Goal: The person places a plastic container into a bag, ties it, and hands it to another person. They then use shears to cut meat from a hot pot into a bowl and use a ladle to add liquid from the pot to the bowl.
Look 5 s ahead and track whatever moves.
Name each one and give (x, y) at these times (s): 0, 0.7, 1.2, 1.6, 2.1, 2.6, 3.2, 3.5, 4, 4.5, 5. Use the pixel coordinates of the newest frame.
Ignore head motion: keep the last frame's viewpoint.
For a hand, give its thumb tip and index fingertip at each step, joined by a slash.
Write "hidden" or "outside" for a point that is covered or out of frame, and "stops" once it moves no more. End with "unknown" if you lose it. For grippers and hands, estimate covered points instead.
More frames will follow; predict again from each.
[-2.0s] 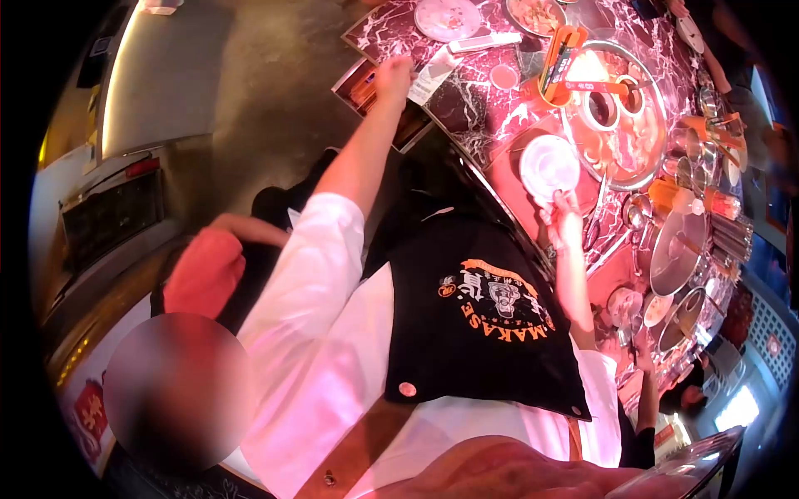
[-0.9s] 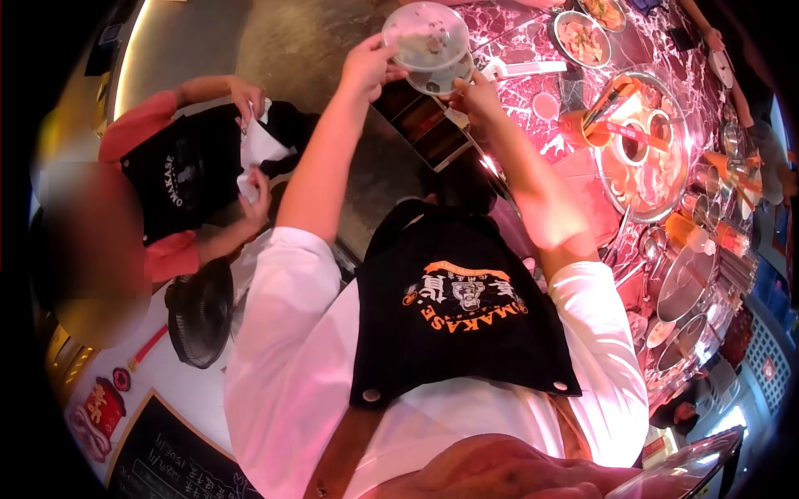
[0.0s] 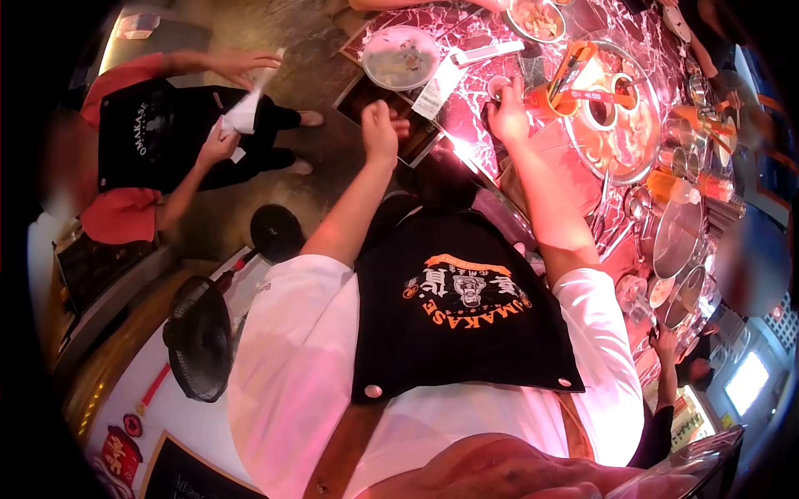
wrapped disposable chopsticks: hidden hidden hidden hidden (671, 97) (382, 55) (396, 53) stops
small lidded sauce cup: (499, 89) (479, 91) (464, 94) stops
left hand: (381, 102)/(387, 106) (404, 154)/(404, 155) (369, 222)/(370, 221) (398, 249)/(395, 242) (383, 222)/(385, 223) (338, 261)/(341, 260) (326, 187)/(330, 186) (243, 75)/(249, 72) (209, 19)/(214, 20) outside outside
right hand: (491, 104)/(502, 89) (523, 139)/(525, 135) (724, 202)/(723, 203) (745, 208)/(745, 212) (737, 139)/(730, 120) (419, 87)/(417, 82) (419, 92)/(435, 77) (414, 90)/(443, 78) (498, 146)/(512, 138) (508, 173)/(516, 169) (509, 184)/(516, 179)

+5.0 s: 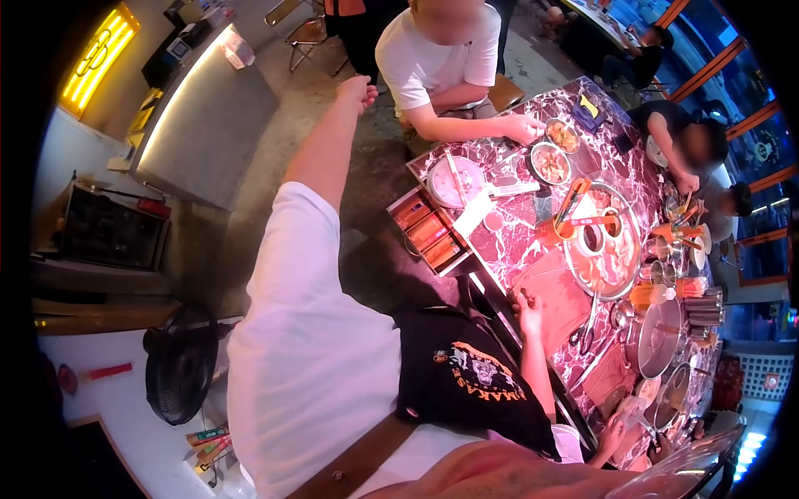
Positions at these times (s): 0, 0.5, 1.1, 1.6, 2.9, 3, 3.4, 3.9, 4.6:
white plastic bag: hidden hidden hidden (312, 104) (536, 280) (535, 279) (505, 278) (449, 266) (472, 269)
wrapped disposable chopsticks: (456, 177) (456, 177) (456, 177) (456, 177) (456, 177) (456, 177) (456, 177) (452, 182) (466, 197)
left hand: (369, 78)/(371, 81) (365, 78)/(367, 82) (330, 84)/(333, 92) (296, 96)/(296, 112) (508, 270)/(477, 247) (520, 266)/(487, 240) (499, 269)/(494, 261) (413, 254)/(413, 254) (438, 250)/(438, 249)
right hand: (519, 293)/(524, 292) (515, 294)/(518, 292) (505, 310)/(509, 304) (482, 310)/(486, 304) (555, 288)/(569, 276) (563, 269)/(574, 261) (477, 197)/(472, 197) (469, 190)/(465, 186) (473, 200)/(466, 196)

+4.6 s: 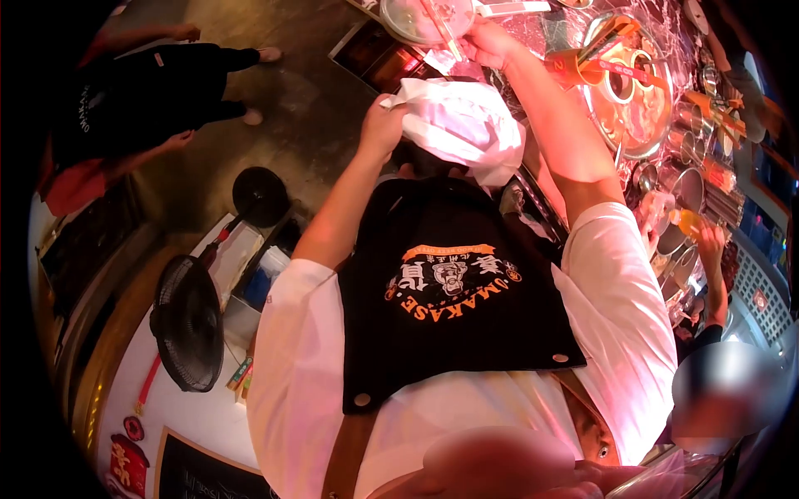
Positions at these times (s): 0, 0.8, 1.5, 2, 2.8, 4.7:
lidded round plastic food container: (427, 14) (545, 126) (557, 125) (538, 126) stops
white plastic bag: (459, 125) (511, 127) (522, 127) (514, 120) (511, 102) (511, 103)
wrapped disposable chopsticks: (438, 24) (546, 122) (534, 101) (544, 85) hidden hidden
white stapler: (514, 7) (514, 7) (514, 7) (514, 7) (514, 7) (554, 37)
left hand: (406, 101)/(406, 98) (498, 103)/(482, 118) (499, 90)/(486, 73) (500, 74)/(498, 72) (491, 59)/(493, 59) (451, 4)/outside
right hand: (450, 24)/(439, 19) (561, 137)/(550, 129) (565, 153)/(573, 155) (568, 53)/(569, 49) (500, 51)/(495, 45) outside

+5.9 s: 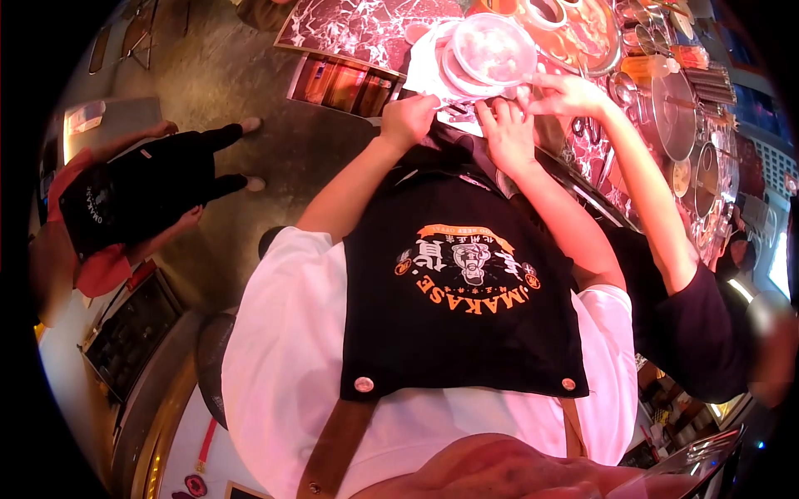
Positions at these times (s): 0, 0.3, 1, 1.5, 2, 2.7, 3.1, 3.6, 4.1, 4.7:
white plastic bag: (443, 75) (441, 73) (433, 65) (442, 40) (443, 64) (486, 55) (478, 56) (482, 54) (536, 32) (535, 54)
white paper receipt: (458, 120) (453, 116) (428, 98) (525, 102) stops
white stapler: hidden hidden (470, 121) (354, 13) (372, 22) stops
small lidded sauce cup: (412, 35) (412, 35) (412, 35) (412, 35) (442, 25) (490, 47) (490, 47) (490, 47) (490, 47) hidden
left hand: (435, 107)/(436, 105) (431, 103)/(433, 102) (419, 100)/(421, 89) (369, 53)/(372, 46) (424, 33)/(436, 23) (480, 54)/(461, 25) (426, 53)/(431, 59) (423, 46)/(431, 45) (488, 18)/(492, 14) (522, 31)/(522, 22)
right hand: (493, 128)/(482, 102) (487, 119)/(477, 98) (484, 138)/(479, 113) (357, 30)/(370, 24) (497, 126)/(499, 117) (539, 49)/(530, 43) (531, 42)/(526, 42) (529, 34)/(526, 37) (572, 7)/(566, 0) (537, 24)/(523, 6)

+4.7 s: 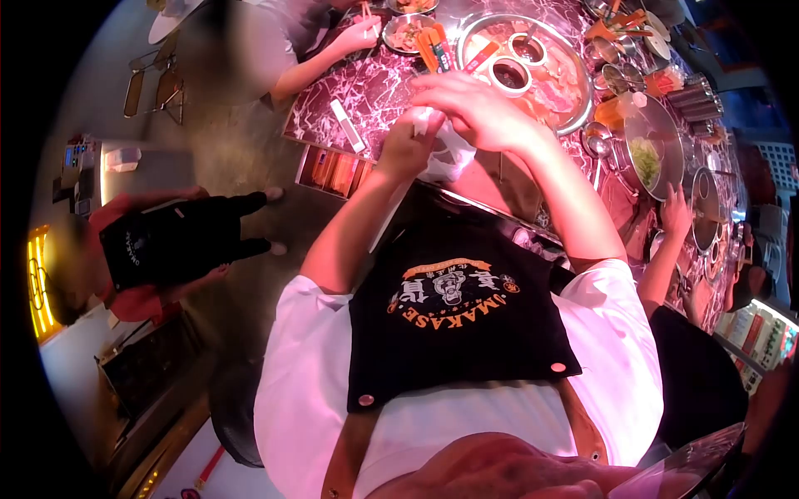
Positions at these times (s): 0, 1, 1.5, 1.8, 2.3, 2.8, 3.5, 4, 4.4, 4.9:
white plastic bag: (447, 150) (442, 142) (435, 145) (440, 145) (441, 149) (442, 145) (442, 140) (441, 137) (419, 143) (203, 201)
white paper receipt: (422, 202) (422, 202) (422, 202) (422, 202) (422, 202) (422, 202) (422, 202) (422, 202) (317, 220) (186, 252)
left hand: (444, 126)/(446, 116) (427, 148)/(427, 143) (416, 159)/(413, 159) (428, 143)/(429, 142) (433, 133)/(432, 138) (396, 155)/(401, 168) (436, 136)/(444, 128) (386, 145)/(382, 141) (420, 148)/(421, 133) (291, 247)/(292, 243)
right hand: (446, 121)/(425, 111) (441, 114)/(446, 115) (449, 108)/(449, 107) (441, 111)/(441, 114) (447, 122)/(446, 116) (453, 118)/(461, 123) (443, 130)/(434, 119) (463, 106)/(461, 103) (434, 137)/(433, 122) (169, 112)/(162, 99)

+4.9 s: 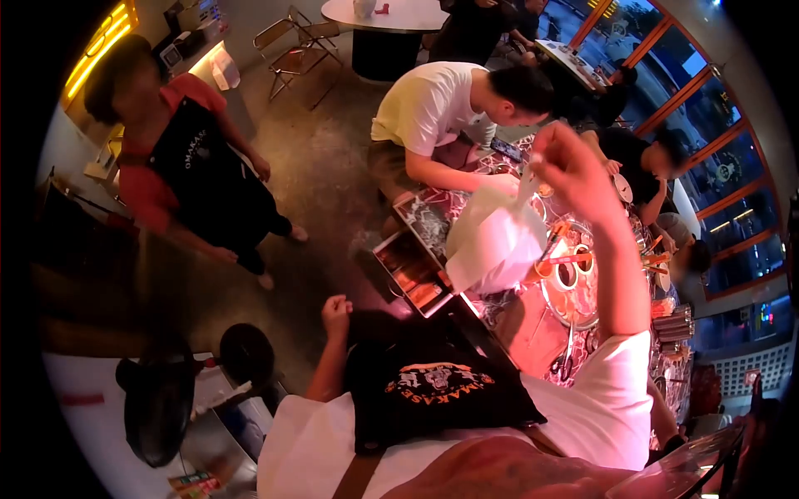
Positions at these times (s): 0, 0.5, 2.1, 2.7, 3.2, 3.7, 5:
white plastic bag: (497, 240) (321, 78) hidden hidden hidden hidden hidden
white paper receipt: (474, 259) (303, 80) hidden hidden hidden hidden hidden
black-handled kitchen shears: hidden hidden hidden (566, 357) (566, 357) (567, 348) (598, 255)
left hand: (341, 300)/(344, 298) (273, 358)/(275, 356) (265, 327)/(267, 331) (395, 291)/(396, 292) (420, 299)/(421, 301) (517, 331)/(524, 324) (530, 331)/(526, 331)
right hand: (532, 167)/(536, 154) (344, 5)/(348, 3) (308, 162)/(312, 158) (414, 462)/(413, 463) (464, 465)/(462, 466) (564, 363)/(572, 359) (593, 270)/(593, 265)

